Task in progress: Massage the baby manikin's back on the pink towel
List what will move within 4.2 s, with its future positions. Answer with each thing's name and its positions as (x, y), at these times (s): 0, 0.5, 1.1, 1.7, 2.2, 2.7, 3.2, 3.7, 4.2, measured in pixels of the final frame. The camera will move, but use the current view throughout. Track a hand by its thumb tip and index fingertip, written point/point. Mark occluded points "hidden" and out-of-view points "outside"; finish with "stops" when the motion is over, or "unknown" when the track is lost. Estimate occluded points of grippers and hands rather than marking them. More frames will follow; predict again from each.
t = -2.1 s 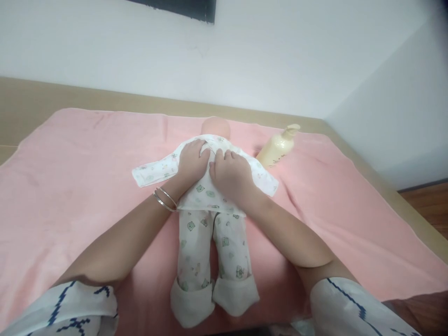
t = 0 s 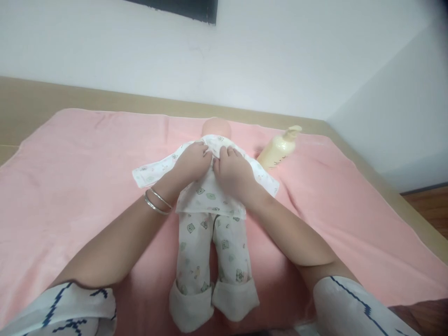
left hand: (208, 152)/(208, 161) (207, 151)/(208, 146) (206, 150)/(208, 144) (207, 150)/(208, 144) (206, 151)/(209, 144) (210, 149)/(210, 144) (268, 135)/(263, 138) (283, 98)/(306, 105) (242, 107)/(253, 117)
right hand: (216, 159)/(221, 151) (217, 155)/(218, 145) (217, 156)/(213, 140) (216, 160)/(209, 140) (216, 161)/(206, 145) (240, 138)/(223, 122) (302, 100)/(297, 83) (287, 111)/(274, 124) (290, 121)/(277, 129)

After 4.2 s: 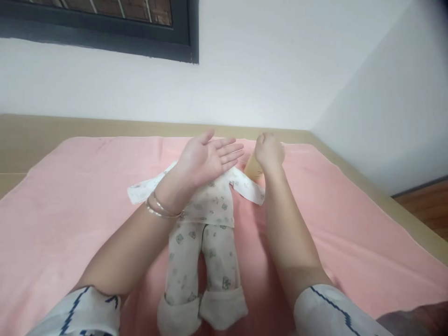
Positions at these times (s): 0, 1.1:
left hand: (216, 131)/(231, 136) (183, 139)/(200, 129)
right hand: (265, 136)/(257, 143) (267, 144)/(262, 134)

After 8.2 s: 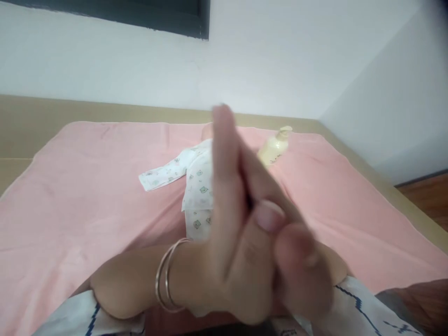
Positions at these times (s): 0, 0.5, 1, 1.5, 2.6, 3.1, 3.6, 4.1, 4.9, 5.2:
baby manikin in white patterned pajamas: (203, 198) (203, 198) (203, 198) (216, 198) stops

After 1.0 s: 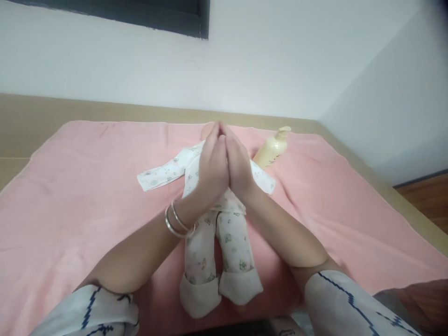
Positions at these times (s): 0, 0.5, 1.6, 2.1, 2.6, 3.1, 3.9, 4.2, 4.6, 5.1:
left hand: (219, 139)/(235, 133) (204, 152)/(211, 148) (198, 155)/(204, 148) (199, 155)/(204, 148) (197, 155)/(203, 148) (206, 151)/(204, 150) (208, 151)/(207, 151) (211, 159)/(211, 159) (212, 162)/(213, 153) (205, 154)/(205, 148)
right hand: (228, 136)/(210, 126) (210, 156)/(203, 147) (209, 169)/(210, 152) (215, 154)/(213, 142) (201, 177)/(200, 158) (211, 159)/(215, 143) (213, 164)/(217, 150) (218, 155)/(219, 143) (217, 156)/(219, 145) (212, 171)/(214, 151)

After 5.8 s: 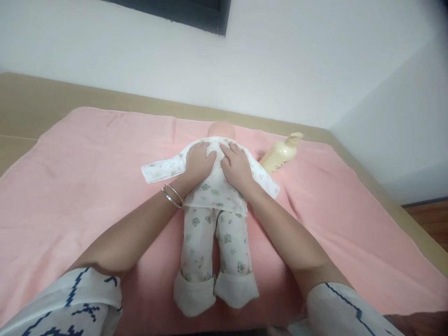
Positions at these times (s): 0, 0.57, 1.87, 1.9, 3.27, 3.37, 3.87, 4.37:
left hand: (212, 152)/(210, 144) (217, 161)/(217, 155) (213, 153)/(213, 149) (213, 152)/(213, 150) (215, 152)/(213, 147) (216, 154)/(213, 147) (217, 165)/(217, 164) (212, 151)/(215, 157)
right hand: (226, 158)/(220, 145) (227, 157)/(221, 145) (222, 160)/(221, 147) (220, 162)/(221, 148) (223, 156)/(226, 143) (224, 155)/(226, 143) (224, 156)/(226, 143) (218, 168)/(219, 151)

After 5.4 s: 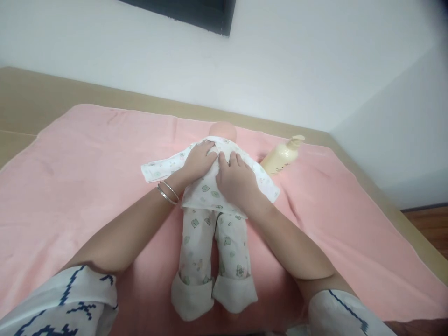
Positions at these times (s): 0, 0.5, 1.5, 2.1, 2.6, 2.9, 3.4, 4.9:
pale yellow pump bottle: (281, 157) (281, 157) (281, 157) (281, 157) (281, 157) (281, 157) (281, 157) (273, 162)
left hand: (213, 153)/(219, 147) (212, 154)/(216, 144) (213, 154)/(216, 143) (213, 154)/(216, 143) (213, 153)/(218, 145) (212, 154)/(216, 144) (212, 144)/(217, 140) (232, 106)/(257, 110)
right hand: (221, 172)/(222, 153) (224, 160)/(222, 145) (218, 162)/(220, 146) (222, 160)/(218, 144) (222, 160)/(218, 143) (216, 167)/(214, 154) (283, 129)/(278, 106) (281, 132)/(275, 131)

